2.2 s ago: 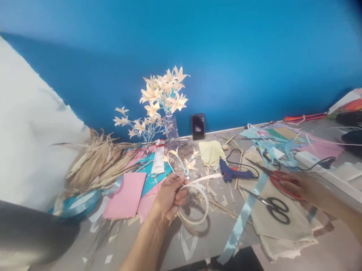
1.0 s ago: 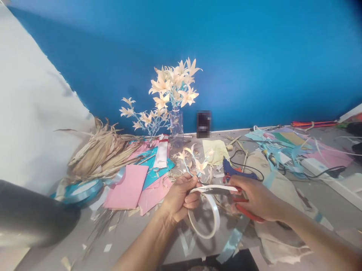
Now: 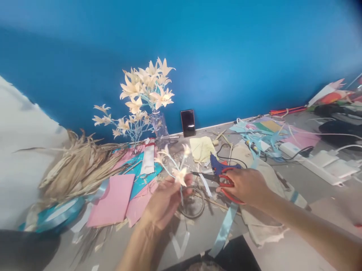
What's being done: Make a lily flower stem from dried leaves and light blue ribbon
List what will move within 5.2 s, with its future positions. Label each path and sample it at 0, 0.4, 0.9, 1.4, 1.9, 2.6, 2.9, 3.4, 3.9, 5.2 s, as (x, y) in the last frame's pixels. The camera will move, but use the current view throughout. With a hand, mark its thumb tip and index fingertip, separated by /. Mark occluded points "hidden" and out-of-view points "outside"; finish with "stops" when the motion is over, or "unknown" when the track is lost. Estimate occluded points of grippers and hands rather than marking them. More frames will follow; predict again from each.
red-handled scissors: (221, 181) (219, 179) (237, 171) (266, 169) (267, 173) stops
lily sprig with blue-wrapped stem: (179, 172) (194, 178) (204, 180) (187, 178) (173, 167) (187, 176) (184, 171) (184, 171) (182, 168) (177, 172)
short strip of white tape: (205, 184) (201, 190) (205, 182) (208, 174) (193, 180) hidden hidden hidden hidden (182, 210)
left hand: (185, 180)/(183, 179) (202, 187)/(198, 189) (209, 191)/(204, 190) (193, 186)/(191, 183) (178, 178)/(182, 173) (188, 180)/(186, 181) (187, 178)/(186, 179) (187, 177)/(187, 179) (186, 175)/(186, 177) (183, 178)/(181, 180)
right hand: (219, 187)/(233, 183) (220, 182)/(231, 177) (241, 174)/(252, 172) (264, 164)/(262, 168) (196, 170)/(196, 175) (192, 179)/(195, 185) (191, 175)/(195, 185) (192, 178)/(194, 182) (188, 177)/(188, 176) (178, 203)/(178, 197)

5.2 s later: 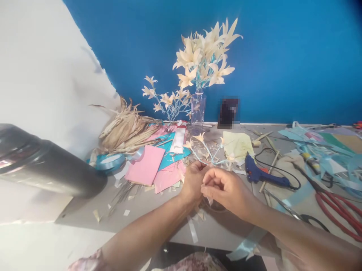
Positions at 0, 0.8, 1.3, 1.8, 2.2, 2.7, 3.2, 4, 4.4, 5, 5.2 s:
lily sprig with blue-wrapped stem: (210, 160) (212, 163) (215, 164) (215, 167) (216, 168) (214, 166) (206, 158) (208, 158) stops
short strip of white tape: (209, 199) (204, 195) (206, 201) (205, 203) (205, 204) (204, 199) (203, 192) stops
left hand: (215, 168)/(211, 169) (218, 167)/(212, 172) (221, 174)/(216, 173) (223, 174)/(218, 175) (223, 176)/(218, 176) (220, 172)/(214, 174) (208, 161)/(207, 166) stops
right hand: (206, 190)/(207, 184) (210, 187)/(208, 192) (207, 189)/(204, 193) (208, 189)/(203, 194) (209, 192)/(201, 196) (208, 190)/(204, 192) stops

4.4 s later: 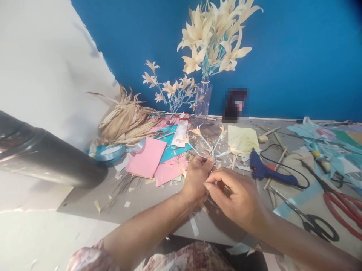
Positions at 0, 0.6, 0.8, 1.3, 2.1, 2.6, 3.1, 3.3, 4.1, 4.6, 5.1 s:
right hand: (212, 183)/(212, 189) (211, 183)/(210, 188) (211, 183)/(209, 189) (212, 185)/(207, 188) (214, 183)/(212, 194) (216, 184)/(210, 192) (217, 187)/(211, 195) (217, 187)/(212, 196) (215, 185)/(214, 195) (219, 189)/(218, 197) (217, 187)/(217, 195)

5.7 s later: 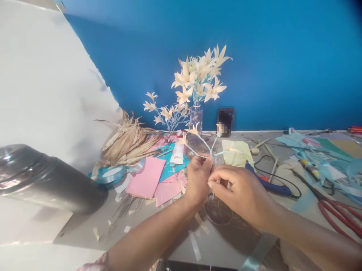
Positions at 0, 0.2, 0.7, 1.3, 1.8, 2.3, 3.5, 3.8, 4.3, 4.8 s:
lily sprig with blue-wrapped stem: (209, 153) (204, 152) (204, 153) (202, 154) (203, 154) (205, 157) (205, 158) (204, 157) (201, 153) (196, 150)
left hand: (213, 157)/(210, 160) (208, 156)/(206, 159) (208, 156)/(205, 160) (206, 157)/(203, 161) (207, 156)/(204, 161) (209, 158)/(206, 165) (213, 162)/(205, 168) (210, 159)/(206, 166) (206, 156)/(203, 161) (200, 152)/(198, 157)
right hand: (216, 184)/(217, 193) (214, 179)/(218, 190) (212, 181)/(211, 186) (212, 182)/(212, 188) (211, 180)/(211, 190) (209, 181)/(211, 192) (208, 180)/(211, 188) (210, 182)/(213, 189) (211, 184)/(212, 187) (207, 176)/(209, 183)

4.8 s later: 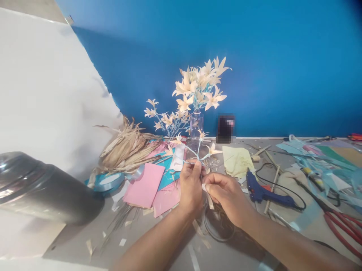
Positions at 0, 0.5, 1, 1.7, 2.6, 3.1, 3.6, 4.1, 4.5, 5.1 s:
lily sprig with blue-wrapped stem: (197, 158) (204, 154) (212, 159) (218, 166) (209, 161) (200, 155) (174, 159) (172, 156) (215, 175) (220, 199)
short strip of white tape: (208, 196) (214, 174) (217, 175) hidden (218, 176) (225, 171) (225, 173) (221, 174) (228, 163) (233, 156)
left hand: (201, 160)/(199, 165) (207, 161)/(204, 165) (214, 167)/(211, 168) (220, 173)/(212, 166) (211, 163)/(207, 163) (201, 159)/(196, 161) (177, 160)/(172, 157) (180, 168)/(175, 160) (211, 180)/(207, 171) (217, 206)/(216, 197)
right hand: (209, 186)/(210, 194) (219, 165)/(223, 172) (219, 163)/(220, 168) (220, 169)/(219, 173) (213, 170)/(212, 170) (221, 169)/(223, 170) (219, 171)/(223, 175) (216, 172)/(220, 177) (224, 162)/(228, 166) (230, 152)/(233, 156)

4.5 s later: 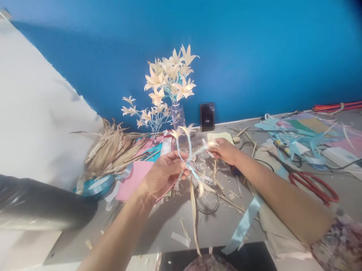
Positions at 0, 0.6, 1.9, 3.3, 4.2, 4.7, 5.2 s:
lily sprig with blue-wrapped stem: (189, 160) (203, 180) (196, 179) stops
short strip of white tape: (208, 148) (212, 142) (198, 154) (199, 161) (197, 159) (195, 150) (195, 149)
left hand: (188, 165)/(185, 158) (201, 186)/(200, 179) (192, 157)/(189, 161) (196, 165)/(200, 168) (198, 163)/(201, 164) (197, 160)/(198, 162) (196, 160)/(199, 161)
right hand: (204, 148)/(209, 151) (209, 138)/(213, 141) (203, 150)/(202, 155) (207, 162)/(204, 166) (205, 160)/(202, 166) (202, 160)/(198, 166) (202, 160)/(197, 164)

